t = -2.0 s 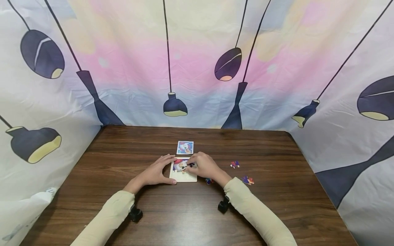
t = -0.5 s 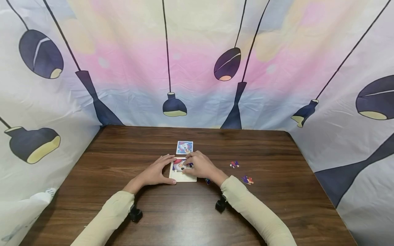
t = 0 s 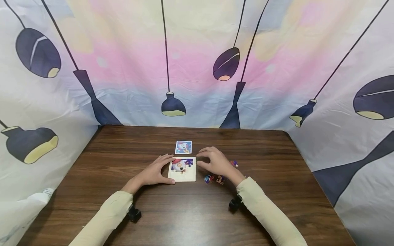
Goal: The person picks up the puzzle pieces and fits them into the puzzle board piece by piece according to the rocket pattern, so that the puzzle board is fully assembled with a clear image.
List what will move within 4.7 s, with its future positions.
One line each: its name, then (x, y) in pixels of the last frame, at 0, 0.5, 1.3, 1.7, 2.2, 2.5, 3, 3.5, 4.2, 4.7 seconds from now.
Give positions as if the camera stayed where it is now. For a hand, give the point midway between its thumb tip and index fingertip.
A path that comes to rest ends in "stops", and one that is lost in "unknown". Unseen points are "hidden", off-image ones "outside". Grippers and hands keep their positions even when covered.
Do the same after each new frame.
red, purple and white puzzle piece: (235, 164) (235, 164) (234, 165) (233, 163) (230, 160) (224, 159) (208, 161) (196, 163) (191, 167) (190, 167)
right hand: (192, 160) (217, 155) (231, 163) (230, 163) (228, 161) (222, 160) (206, 162) (193, 164) (187, 167) (186, 168)

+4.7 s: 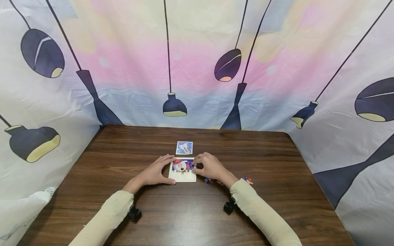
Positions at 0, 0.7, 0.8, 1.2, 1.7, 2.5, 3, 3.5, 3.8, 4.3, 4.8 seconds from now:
light blue and red puzzle piece: (209, 181) (209, 181) (209, 181) (209, 181) (209, 179) (209, 176) (208, 176) (202, 169) (194, 169) (184, 170) (177, 172)
right hand: (187, 169) (187, 167) (190, 166) (198, 172) (203, 182) (205, 178) (204, 177) (198, 170) (190, 170) (179, 171) (173, 172)

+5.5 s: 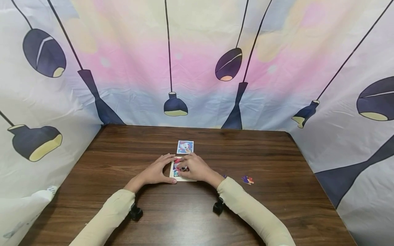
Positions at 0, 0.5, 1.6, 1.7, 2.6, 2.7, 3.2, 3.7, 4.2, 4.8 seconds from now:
purple and orange puzzle piece: (248, 180) (248, 180) (248, 180) (248, 180) (248, 180) (248, 180) (248, 179) (247, 179) (245, 177) (232, 170)
right hand: (172, 171) (171, 174) (200, 165) (204, 165) (238, 173) (240, 175) (241, 180) (243, 180) (241, 178) (228, 171)

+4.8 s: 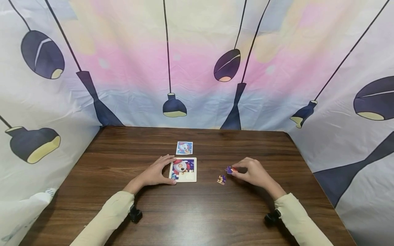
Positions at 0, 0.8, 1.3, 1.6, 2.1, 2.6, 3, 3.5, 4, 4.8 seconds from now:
purple and orange puzzle piece: (231, 170) (207, 170) (192, 170) (186, 172) (184, 174) stops
right hand: (227, 171) (203, 170) (187, 172) (181, 173) (179, 175) (178, 176) (178, 177) (177, 176) (176, 176) (207, 170)

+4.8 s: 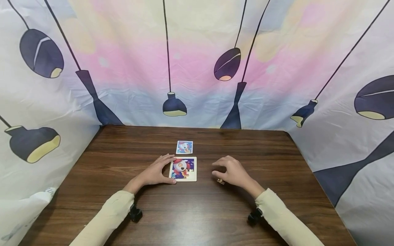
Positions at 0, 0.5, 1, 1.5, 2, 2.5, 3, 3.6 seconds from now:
yellow and purple puzzle piece: (220, 181) (221, 179) (221, 178) (221, 178) (217, 174) (208, 170) (201, 170) (191, 174)
right hand: (207, 169) (218, 177) (217, 178) (218, 180) (214, 176) (205, 172) (197, 171) (188, 175)

